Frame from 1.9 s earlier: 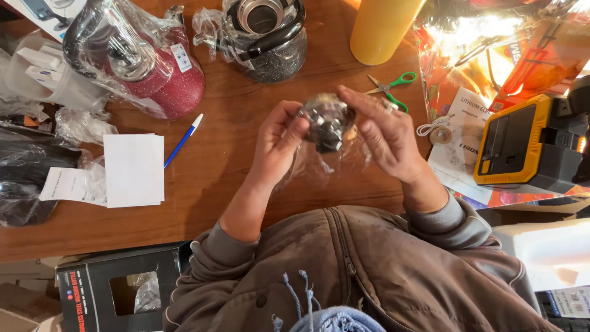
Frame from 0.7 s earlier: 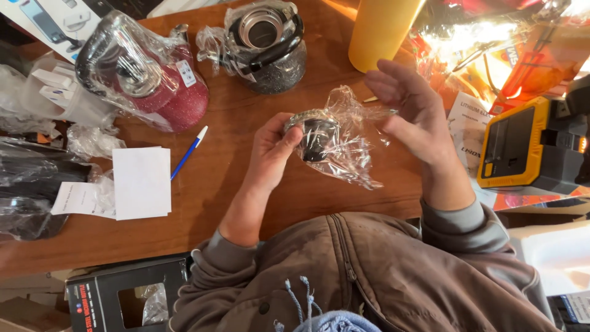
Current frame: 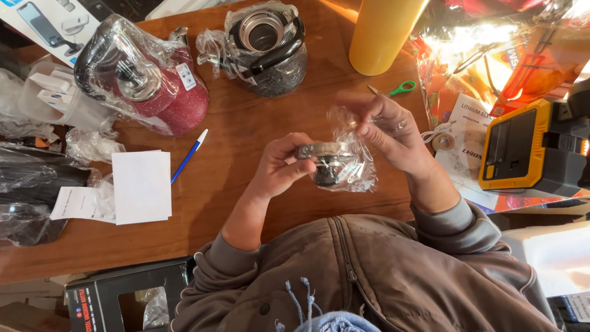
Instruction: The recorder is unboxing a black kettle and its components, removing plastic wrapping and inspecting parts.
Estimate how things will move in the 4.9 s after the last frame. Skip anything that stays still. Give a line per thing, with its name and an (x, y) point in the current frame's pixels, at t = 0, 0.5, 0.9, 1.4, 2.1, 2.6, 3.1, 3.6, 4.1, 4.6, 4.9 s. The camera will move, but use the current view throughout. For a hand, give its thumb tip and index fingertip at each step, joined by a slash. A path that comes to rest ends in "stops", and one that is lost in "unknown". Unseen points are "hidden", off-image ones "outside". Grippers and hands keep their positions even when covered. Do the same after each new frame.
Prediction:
steel kettle lid with black knob in clear plastic wrap: (325, 160) (332, 169) (333, 161) (324, 151) (333, 176) (335, 157) (326, 134) (317, 130) (328, 141) (332, 150) (332, 154)
left hand: (310, 164)/(318, 153) (313, 164)/(322, 161) (312, 152)/(322, 149) (307, 150)/(313, 142) (342, 169)/(348, 151) (335, 176)/(331, 152) (330, 162)/(330, 136) (291, 141)/(299, 126) (299, 140)/(310, 128) (298, 139)/(313, 144) (302, 141)/(310, 149)
right hand: (361, 129)/(363, 127) (347, 163)/(341, 156) (341, 137)/(356, 135) (370, 180)/(349, 116) (333, 214)/(293, 127) (350, 162)/(352, 142) (343, 155)/(344, 134) (437, 130)/(390, 88) (366, 126)/(358, 118) (368, 120)/(361, 135) (368, 121)/(360, 138)

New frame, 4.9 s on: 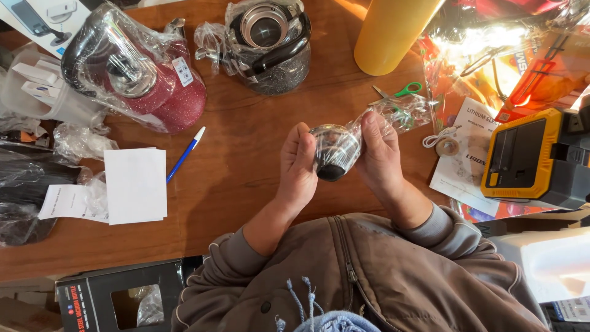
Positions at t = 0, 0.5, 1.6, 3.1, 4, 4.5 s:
steel kettle lid with black knob in clear plastic wrap: (335, 150) (342, 157) (333, 170) (342, 163) (347, 159) (345, 157)
left hand: (304, 136)/(312, 144) (326, 141)/(337, 142) (318, 163)/(322, 160) (319, 140)/(331, 157) (318, 141)/(328, 154) (320, 142)/(323, 142)
right hand: (372, 117)/(363, 134) (369, 121)/(363, 133) (349, 145)/(352, 149) (363, 124)/(354, 146) (382, 126)/(361, 144) (387, 122)/(355, 135)

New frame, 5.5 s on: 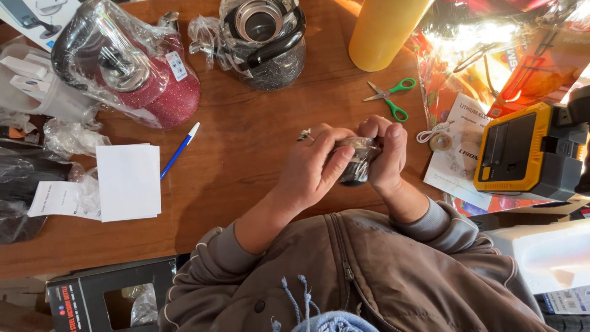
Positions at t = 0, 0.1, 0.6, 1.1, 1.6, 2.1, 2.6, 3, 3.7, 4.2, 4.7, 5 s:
steel kettle lid with black knob in clear plastic wrap: (356, 159) (352, 160) (342, 167) (347, 162) (343, 166) (331, 130) (342, 134) (343, 133) (332, 154) (332, 130) (334, 143) (336, 138)
left hand: (353, 148)/(351, 135) (346, 148)/(345, 144) (312, 124)/(338, 145) (318, 111)/(332, 143) (325, 111)/(339, 128) (291, 101)/(322, 111) (322, 125)/(339, 135) (328, 123)/(347, 127) (337, 113)/(346, 131) (302, 113)/(330, 87) (320, 123)/(343, 105) (303, 122)/(345, 97)
right hand: (399, 127)/(377, 146) (395, 134)/(372, 151) (364, 184)/(332, 142) (383, 190)/(356, 145) (345, 209)/(343, 131) (324, 184)/(347, 121) (338, 149)/(355, 142) (340, 142)/(354, 142) (325, 164)/(344, 147) (329, 128)/(346, 107) (342, 143)/(344, 133) (349, 141)/(352, 125)

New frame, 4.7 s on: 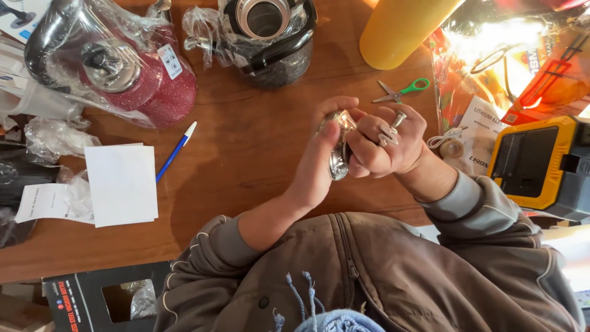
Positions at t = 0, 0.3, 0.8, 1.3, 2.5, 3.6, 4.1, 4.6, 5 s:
steel kettle lid with black knob in clear plastic wrap: (341, 144) (343, 139) (380, 167) (379, 165) (353, 147) (353, 151) (361, 141) (359, 148) (361, 151)
left hand: (327, 123)/(351, 103) (310, 123)/(354, 95) (365, 161)/(363, 134) (360, 162)/(361, 127) (340, 159)/(337, 128) (339, 139)/(355, 111) (346, 144)/(353, 119) (345, 148)/(358, 121) (360, 143)/(364, 120)
right hand: (349, 144)/(352, 134) (357, 142)/(360, 126) (402, 131)/(378, 136) (404, 125)/(378, 134) (373, 130)/(388, 128) (358, 136)/(366, 105) (386, 128)/(390, 112) (372, 133)/(376, 119) (377, 131)/(388, 122)

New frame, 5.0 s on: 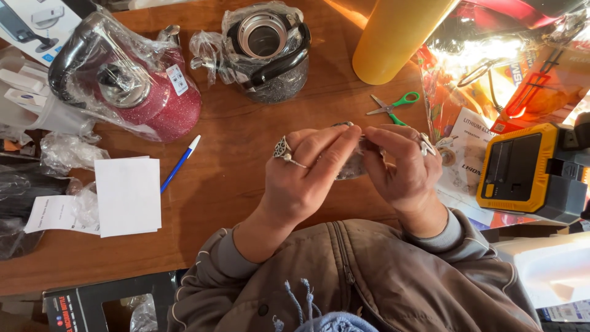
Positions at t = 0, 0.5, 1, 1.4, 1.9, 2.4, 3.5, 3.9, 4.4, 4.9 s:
left hand: (352, 149)/(354, 126) (341, 149)/(354, 125) (339, 149)/(342, 125) (344, 148)/(345, 125) (352, 155)/(343, 122) (342, 145)/(344, 121) (339, 142)/(341, 121) (333, 141)/(334, 121) (339, 142)/(348, 124) (344, 152)/(359, 136)
right hand: (368, 138)/(377, 130) (360, 146)/(365, 131) (362, 145)/(378, 124) (386, 134)/(389, 122) (379, 132)/(384, 122) (375, 134)/(383, 124) (358, 137)/(360, 124) (358, 135)/(362, 119) (369, 131)/(375, 122) (366, 136)/(375, 128)

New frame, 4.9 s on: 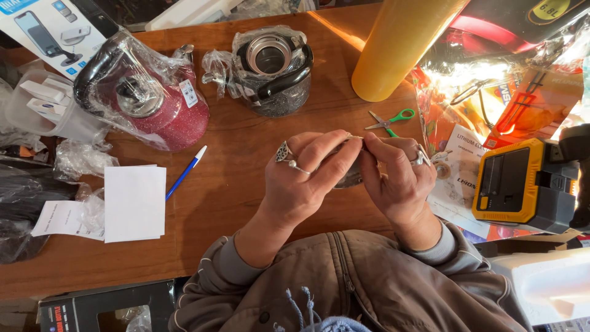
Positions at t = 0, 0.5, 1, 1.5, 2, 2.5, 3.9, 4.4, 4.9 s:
steel kettle lid with black knob in clear plastic wrap: (350, 164) (347, 166) (346, 160) (342, 163) (347, 158) (354, 150) (343, 147) (346, 158) (332, 148)
left hand: (343, 158)/(357, 142) (343, 158)/(354, 141) (336, 150)/(346, 125) (332, 157)/(339, 135) (341, 158)/(334, 139) (343, 159)/(335, 133) (344, 162)/(350, 149) (346, 159)/(349, 142) (311, 131)/(318, 111)
right hand: (364, 145)/(372, 136) (364, 147)/(370, 140) (365, 145)/(372, 136) (354, 147)/(355, 135) (369, 141)/(369, 135) (384, 137)/(385, 123) (359, 154)/(369, 140) (358, 156)/(365, 136) (375, 164)/(365, 128)

